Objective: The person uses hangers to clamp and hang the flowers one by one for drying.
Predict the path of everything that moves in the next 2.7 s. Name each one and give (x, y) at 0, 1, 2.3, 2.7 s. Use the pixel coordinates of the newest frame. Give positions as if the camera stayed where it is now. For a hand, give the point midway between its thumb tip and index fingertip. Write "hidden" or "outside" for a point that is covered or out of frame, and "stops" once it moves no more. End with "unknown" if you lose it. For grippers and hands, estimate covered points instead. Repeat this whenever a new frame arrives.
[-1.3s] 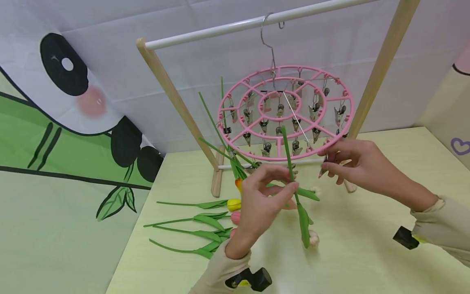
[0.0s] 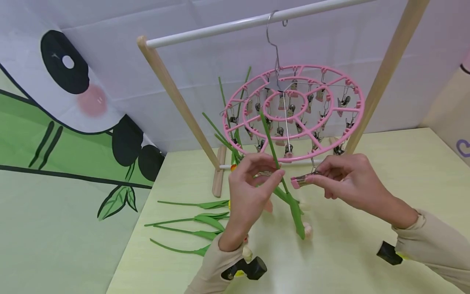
pale pink tulip: (289, 194) (296, 191) (301, 175) (301, 175)
left hand: (272, 167) (276, 164) (260, 192) (247, 205)
right hand: (304, 184) (299, 184) (312, 165) (325, 155)

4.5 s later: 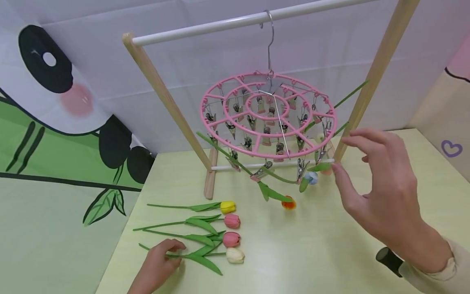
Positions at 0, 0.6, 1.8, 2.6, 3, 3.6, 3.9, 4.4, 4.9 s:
cream white tulip: (191, 256) (191, 256) (195, 254) (195, 247) (199, 240) (207, 229) (209, 226) (218, 223) (222, 220)
pink tulip: (189, 237) (189, 237) (199, 244) (204, 258) (201, 263) stops
left hand: (178, 253) (165, 258) (162, 250) (160, 243) (164, 236) (173, 226) (175, 222) (181, 212) (186, 207)

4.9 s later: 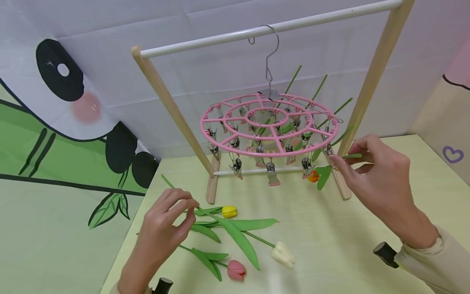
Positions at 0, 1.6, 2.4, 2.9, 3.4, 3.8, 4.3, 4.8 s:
cream white tulip: (222, 221) (251, 227) (261, 227) (263, 222) (263, 217) (264, 215) (263, 211) (253, 210)
left hand: (188, 209) (222, 203) (237, 203) (244, 203) (241, 202) (234, 189) (247, 193) (237, 189)
right hand: (335, 159) (301, 197) (262, 208) (253, 221) (254, 219) (255, 218) (253, 213) (257, 194)

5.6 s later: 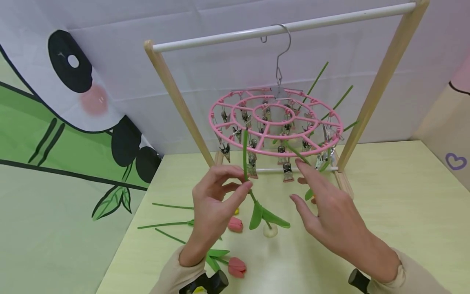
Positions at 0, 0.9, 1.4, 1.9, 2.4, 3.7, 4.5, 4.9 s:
cream white tulip: (256, 202) (265, 203) (270, 198) (274, 195) (272, 195) (292, 186) (296, 186) (305, 181)
left hand: (240, 181) (250, 182) (255, 178) (257, 173) (259, 172) (281, 169) (286, 170) (273, 180)
right hand: (286, 179) (289, 169) (300, 172) (304, 173) (306, 173) (303, 177) (302, 177) (310, 169)

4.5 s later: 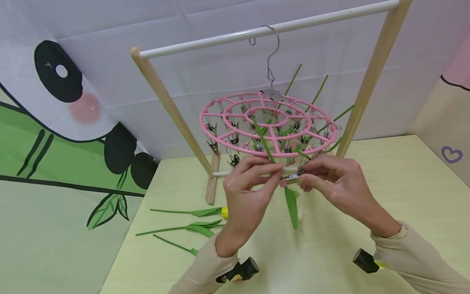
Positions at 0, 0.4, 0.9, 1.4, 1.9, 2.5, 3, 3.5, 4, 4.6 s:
cream white tulip: (286, 187) (297, 181) (314, 177) (324, 171) (323, 156) hidden hidden hidden hidden hidden
pink tulip: (192, 252) (192, 252) (192, 252) (192, 252) (192, 252) (192, 252) (192, 252) (193, 250) (192, 244) (193, 240)
left hand: (276, 171) (264, 182) (236, 203) (211, 215) (201, 221) (190, 231) (181, 239) (172, 249) (170, 247) (170, 244)
right hand: (294, 177) (302, 168) (319, 157) (329, 157) (309, 179) (305, 173) (301, 169) (292, 166) stops

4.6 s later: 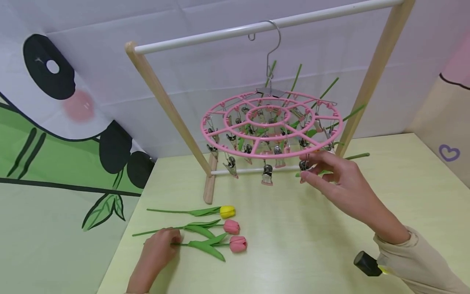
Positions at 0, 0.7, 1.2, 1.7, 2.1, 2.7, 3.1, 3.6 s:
pink tulip: (194, 244) (192, 233) (192, 228) (195, 223) (199, 217) (208, 212) (214, 212) (224, 214)
left hand: (168, 244) (165, 235) (165, 229) (166, 220) (170, 213) (174, 207) (177, 203) (185, 200)

